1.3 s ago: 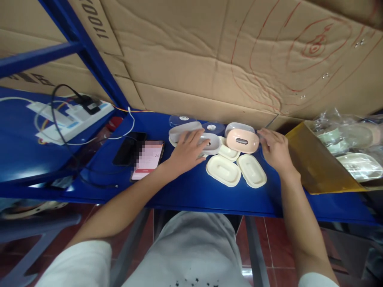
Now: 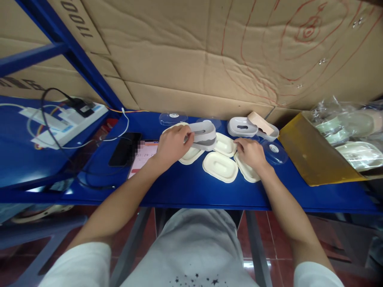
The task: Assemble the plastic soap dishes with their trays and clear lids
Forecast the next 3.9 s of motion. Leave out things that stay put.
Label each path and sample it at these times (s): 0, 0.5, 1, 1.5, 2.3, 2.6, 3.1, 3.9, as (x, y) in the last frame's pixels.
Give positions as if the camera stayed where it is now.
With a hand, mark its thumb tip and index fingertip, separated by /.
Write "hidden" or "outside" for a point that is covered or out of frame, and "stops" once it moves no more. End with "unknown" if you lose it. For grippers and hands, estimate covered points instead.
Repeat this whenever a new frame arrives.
cream oval tray: (220, 167) (214, 164) (208, 178) (207, 178) hidden hidden hidden hidden
grey slotted soap dish: (204, 143) (204, 143) (201, 141) (220, 152) (203, 183) (203, 182) (204, 182) (203, 186)
grey slotted soap dish: (200, 132) (199, 131) (199, 131) (218, 127) (206, 126) stops
clear lid with sticker: (250, 141) (250, 141) (250, 141) (250, 141) (250, 141) (250, 141) (252, 142) (205, 184)
left hand: (192, 133)/(190, 136) (202, 186)/(208, 174) (200, 188)/(199, 183) (198, 191)/(202, 169) (195, 200)/(201, 181) (196, 199)/(202, 182) (196, 199)/(201, 182) (198, 204)/(194, 168)
right hand: (240, 144)/(233, 143) (211, 179)/(211, 176) (211, 156)/(205, 146) (224, 163)/(222, 154) (208, 202)/(197, 194) (223, 177)/(212, 166) (242, 145)/(249, 140) (217, 203)/(207, 184)

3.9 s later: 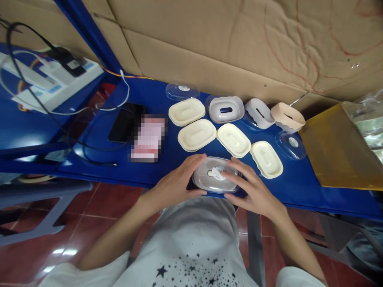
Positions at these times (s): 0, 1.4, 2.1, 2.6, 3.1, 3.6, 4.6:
cream oval tray: (266, 159) (266, 159) (243, 180) (216, 181) (221, 178) (215, 180) hidden
grey slotted soap dish: (215, 176) (223, 160) (221, 148) stops
grey slotted soap dish: (260, 113) (260, 113) (260, 113) (260, 113) (259, 113) (242, 174) (221, 178)
clear lid with sticker: (216, 173) (224, 157) (221, 145) stops
left hand: (205, 192)/(206, 155) (217, 170)/(218, 149) (223, 199)/(233, 190) (202, 192)/(207, 188) (207, 190)/(210, 179) (206, 192)/(210, 167) (208, 194)/(212, 175)
right hand: (227, 194)/(220, 174) (282, 170)/(285, 160) (252, 199)/(244, 193) (285, 163)/(293, 150) (259, 125)/(261, 116) (251, 194)/(250, 185) (261, 182)/(263, 166)

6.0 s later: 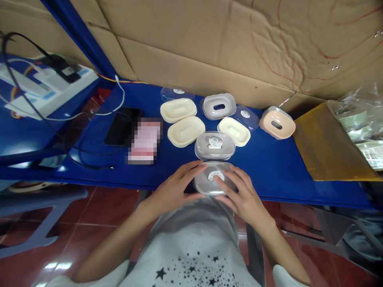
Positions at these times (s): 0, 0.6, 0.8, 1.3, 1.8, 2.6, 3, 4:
cream oval tray: (186, 132) (187, 131) (186, 139) (191, 164) (209, 164) (209, 169) (207, 178) hidden
grey slotted soap dish: (215, 147) (215, 147) (215, 147) (215, 134) (204, 131) stops
grey slotted soap dish: (215, 180) (266, 167) (280, 163) stops
grey slotted soap dish: (219, 106) (219, 106) (219, 106) (219, 106) (219, 106) (232, 106) (219, 184) (210, 167)
clear lid with sticker: (215, 143) (215, 143) (215, 143) (215, 131) (204, 128) stops
clear lid with sticker: (215, 177) (267, 164) (281, 161) stops
left hand: (204, 195)/(207, 165) (192, 160)/(191, 142) (193, 164)/(194, 150) (190, 183)/(194, 180) (198, 180)/(206, 177) (201, 182)/(204, 174) (205, 194)/(199, 171) (198, 180)/(205, 162)
right hand: (219, 195)/(214, 177) (264, 179)/(272, 163) (240, 177)/(237, 161) (215, 147)/(208, 132) (238, 142)/(235, 132) (230, 119)/(229, 121) (224, 211)/(218, 199) (219, 186)/(217, 174)

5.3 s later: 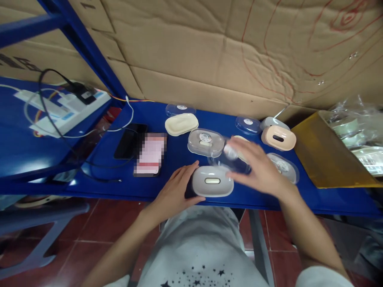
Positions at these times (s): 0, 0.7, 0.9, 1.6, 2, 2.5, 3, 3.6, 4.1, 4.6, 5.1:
grey slotted soap dish: (212, 181) (213, 186) (213, 186) (213, 178) (213, 177) (211, 178) (211, 177) (220, 170) (220, 169) (227, 147) (227, 147)
clear lid with sticker: (232, 157) (213, 183) (214, 183) (213, 174) (213, 173) (211, 174) (211, 174) (220, 168) (219, 165) (226, 144) (226, 144)
left hand: (204, 198)/(200, 163) (209, 202)/(208, 169) (208, 201)/(208, 169) (205, 194)/(209, 172) (206, 191)/(209, 171) (205, 193)/(207, 171) (205, 192)/(207, 172) (181, 144)/(186, 132) (189, 129)/(186, 112) (186, 131)/(182, 115) (185, 133)/(182, 123)
right hand: (227, 170)/(226, 140) (213, 203)/(210, 178) (212, 203)/(208, 183) (222, 193)/(218, 177) (221, 191)/(221, 174) (222, 191)/(221, 174) (221, 191)/(222, 174) (227, 185)/(230, 167) (228, 183)/(229, 167) (246, 171)/(243, 155) (243, 159)/(239, 155)

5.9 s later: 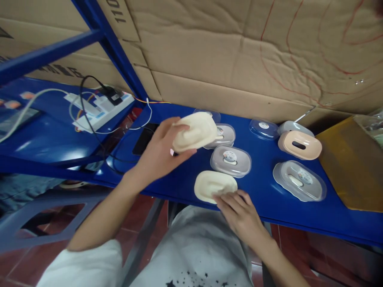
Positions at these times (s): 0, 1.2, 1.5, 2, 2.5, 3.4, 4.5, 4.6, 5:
cream oval tray: (194, 132) (206, 197) (214, 196) (213, 179) (215, 179) hidden hidden hidden hidden
cream oval tray: (215, 187) (241, 181) (254, 176) stops
pink slotted soap dish: (300, 145) (300, 145) (300, 145) (300, 145) (269, 158) (209, 184) (218, 187) stops
clear lid with sticker: (263, 128) (263, 128) (263, 128) (263, 128) (263, 128) (263, 128) (264, 123) (268, 119) (219, 182)
left hand: (193, 150)/(190, 130) (195, 210)/(204, 194) (204, 210)/(211, 193) (206, 193)/(209, 178) (207, 191)/(212, 176) (208, 198)/(213, 170) (206, 202)/(213, 172) (206, 201)/(211, 170) (210, 203)/(207, 163)
right hand: (224, 208)/(211, 198) (257, 197)/(250, 184) (269, 145)/(264, 135) (222, 113)/(216, 111) unknown

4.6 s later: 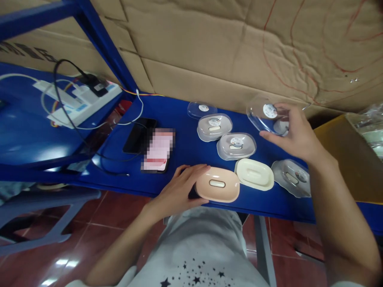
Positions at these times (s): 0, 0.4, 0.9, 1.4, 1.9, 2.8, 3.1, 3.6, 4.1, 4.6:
grey slotted soap dish: (284, 128) (284, 128) (284, 128) (284, 128) (284, 128) (284, 128) (287, 131) (285, 156) (234, 192) (231, 192)
pink slotted soap dish: (218, 184) (217, 184) (216, 186) (214, 185) (214, 186) (213, 160) stops
clear lid with sticker: (267, 115) (218, 179) (216, 184) (213, 182) (213, 183) (213, 157) stops
clear lid with sticker: (202, 110) (202, 110) (202, 110) (202, 110) (202, 110) (202, 110) (202, 110) (196, 109) (203, 160) (196, 194)
left hand: (204, 199)/(210, 167) (208, 200)/(206, 160) (207, 200)/(212, 169) (207, 199)/(213, 170) (208, 200)/(213, 169) (199, 135)/(204, 124) (196, 121)/(202, 101) (196, 121)/(193, 103) (202, 176)/(200, 153) (194, 212)/(193, 190)
right hand: (258, 137)/(266, 110) (223, 201)/(218, 171) (222, 201)/(216, 177) (217, 202)/(212, 181) (217, 205)/(213, 183) (284, 147)/(280, 138) (277, 132)/(283, 131) (277, 170)/(271, 159) (238, 215)/(220, 203) (242, 208)/(240, 190)

